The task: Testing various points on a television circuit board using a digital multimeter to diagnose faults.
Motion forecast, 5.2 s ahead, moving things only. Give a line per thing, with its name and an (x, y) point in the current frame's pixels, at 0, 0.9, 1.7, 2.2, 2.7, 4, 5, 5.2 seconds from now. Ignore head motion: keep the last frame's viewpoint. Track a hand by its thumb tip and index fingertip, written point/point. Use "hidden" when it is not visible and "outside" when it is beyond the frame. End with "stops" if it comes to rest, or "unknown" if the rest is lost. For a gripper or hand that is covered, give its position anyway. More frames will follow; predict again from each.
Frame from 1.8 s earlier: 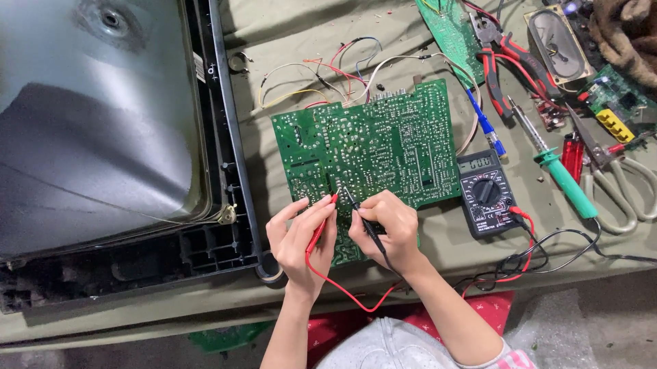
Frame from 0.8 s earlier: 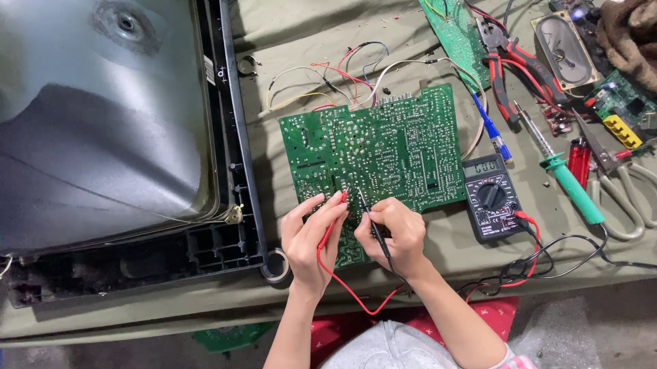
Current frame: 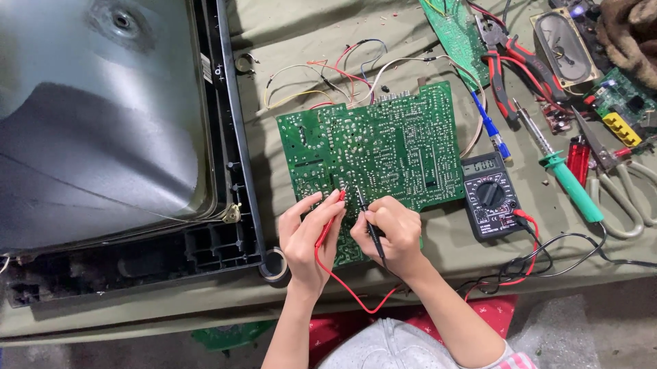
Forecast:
red multimeter probe: (330, 220) (338, 222) (339, 222) (340, 222) (340, 222) (348, 217) stops
black multimeter probe: (372, 229) (379, 226) (375, 224) (375, 225) (375, 225) (385, 221) stops
left hand: (341, 208)/(343, 204) (347, 210)/(351, 208) (350, 210)/(351, 206) (351, 214)/(353, 209) (350, 213)/(353, 208) (352, 213)/(363, 206) stops
right hand: (365, 211)/(371, 227) (368, 207)/(372, 219) (364, 206)/(369, 218) (364, 206)/(369, 218) (363, 206)/(369, 218) (374, 204)/(378, 212) stops

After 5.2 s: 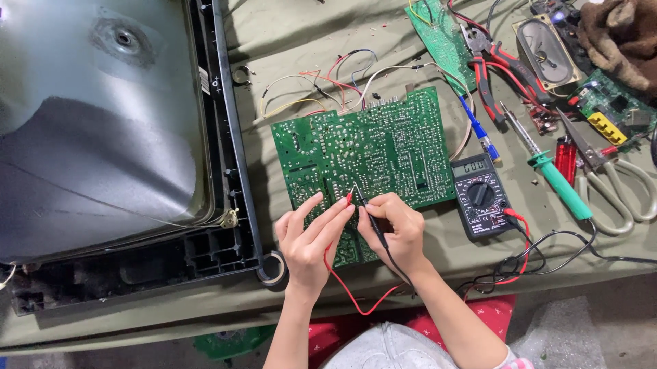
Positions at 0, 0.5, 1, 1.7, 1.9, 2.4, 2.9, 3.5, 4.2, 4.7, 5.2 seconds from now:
red multimeter probe: (340, 219) (339, 220) (343, 244) (349, 246) (351, 245) (352, 242) (359, 224) stops
black multimeter probe: (375, 222) (380, 229) (396, 241) (397, 245) (396, 241) (394, 237) (394, 237) (395, 241) stops
left hand: (342, 213)/(353, 208) (345, 214)/(351, 209) (350, 238)/(352, 232) (357, 240)/(358, 234) (358, 240)/(360, 234) (358, 238)/(362, 233) (366, 218)/(369, 211) (377, 214)/(381, 209) (375, 217)/(379, 210) stops
right hand: (362, 205)/(368, 215) (367, 211)/(372, 220) (382, 231)/(393, 236) (383, 235)/(393, 239) (383, 231)/(393, 235) (381, 230)/(391, 232) (382, 230)/(392, 231) (382, 227)/(391, 233) (382, 228)/(390, 235) (382, 228)/(389, 232) (383, 226)/(389, 229)

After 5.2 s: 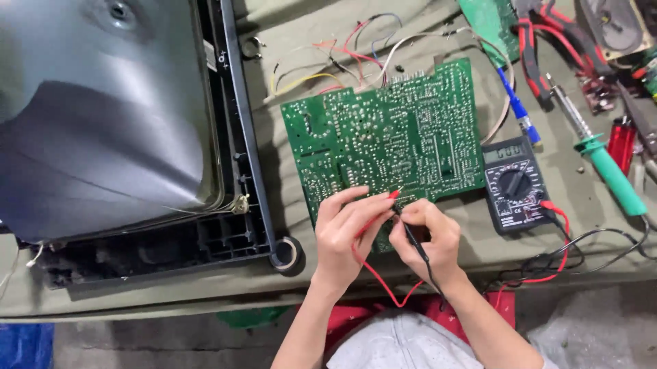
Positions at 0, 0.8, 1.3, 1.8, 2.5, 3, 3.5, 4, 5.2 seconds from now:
red multimeter probe: (374, 215) (361, 208) (366, 206) (367, 202) (367, 202) (369, 203) (375, 203) stops
black multimeter probe: (412, 236) (423, 212) (418, 207) (416, 211) (414, 211) (423, 212) stops
left hand: (388, 207)/(390, 200) (371, 200)/(372, 191) (375, 200)/(379, 188) (376, 199)/(380, 184) (376, 199)/(380, 186) (377, 199)/(381, 185) (382, 200)/(388, 185) stops
right hand: (398, 217)/(404, 221) (407, 200)/(421, 207) (404, 199)/(418, 206) (403, 200)/(415, 206) (403, 200)/(414, 209) (409, 199)/(418, 203) stops

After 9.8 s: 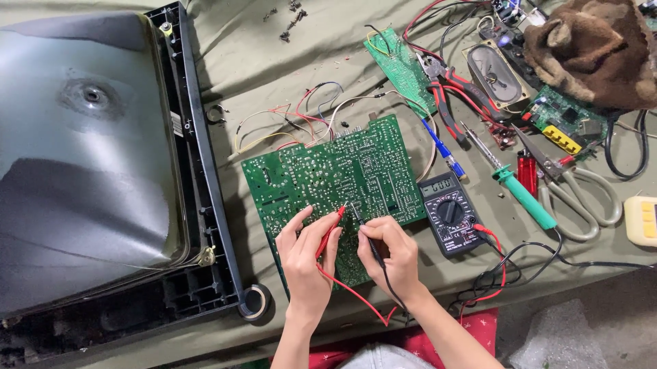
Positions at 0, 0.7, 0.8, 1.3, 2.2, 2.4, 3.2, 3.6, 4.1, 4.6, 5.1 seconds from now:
red multimeter probe: (330, 231) (329, 232) (329, 232) (322, 226) (328, 220) (328, 221) (329, 221) (328, 220) (328, 220) (282, 266) (190, 312)
black multimeter probe: (372, 243) (372, 242) (372, 242) (369, 237) (370, 229) (370, 229) (370, 229) (369, 229) (370, 229) (398, 255) (370, 255)
left hand: (334, 229)/(336, 218) (334, 229)/(336, 218) (334, 229)/(336, 218) (329, 225)/(327, 209) (334, 217)/(333, 203) (339, 217)/(334, 203) (339, 217)/(335, 203) (339, 218)/(335, 203) (338, 218)/(335, 203) (284, 265)/(285, 262) (155, 363)/(197, 332)
right hand: (361, 234)/(364, 236) (361, 234)/(364, 234) (361, 234)/(364, 234) (361, 231)/(359, 221) (359, 226)/(357, 210) (359, 225)/(354, 208) (361, 223)/(354, 208) (360, 223)/(354, 209) (360, 223)/(354, 211) (368, 231)/(386, 240) (338, 235)/(354, 245)

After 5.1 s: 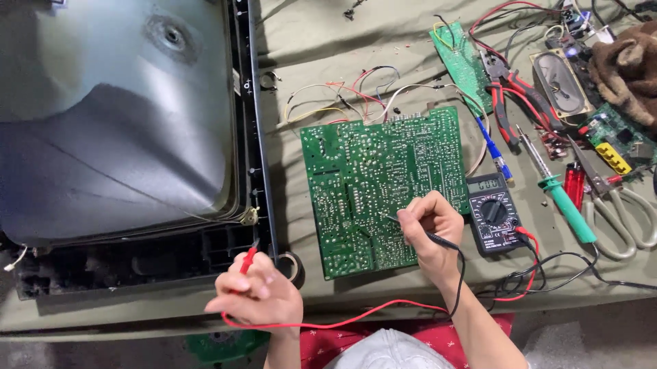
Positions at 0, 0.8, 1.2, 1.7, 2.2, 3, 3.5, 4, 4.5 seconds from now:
red multimeter probe: (246, 264) (314, 246) (326, 240) (330, 239) (332, 241) (337, 240) (325, 243) (329, 239) (333, 236)
black multimeter probe: (431, 236) (396, 244) stops
left hand: (212, 306)/(250, 284) (312, 234)/(331, 240) (338, 229)/(342, 234) (346, 228)/(346, 233) (347, 228)/(345, 235) (348, 226)/(348, 233) (332, 233)/(340, 236) (342, 231)/(343, 232) (349, 232)/(345, 229)
right hand: (400, 212)/(414, 225) (375, 221)/(392, 247) (381, 218)/(397, 248) (381, 219)/(396, 249) (379, 220)/(397, 250) (383, 222)/(404, 246) (381, 223)/(395, 246) stops

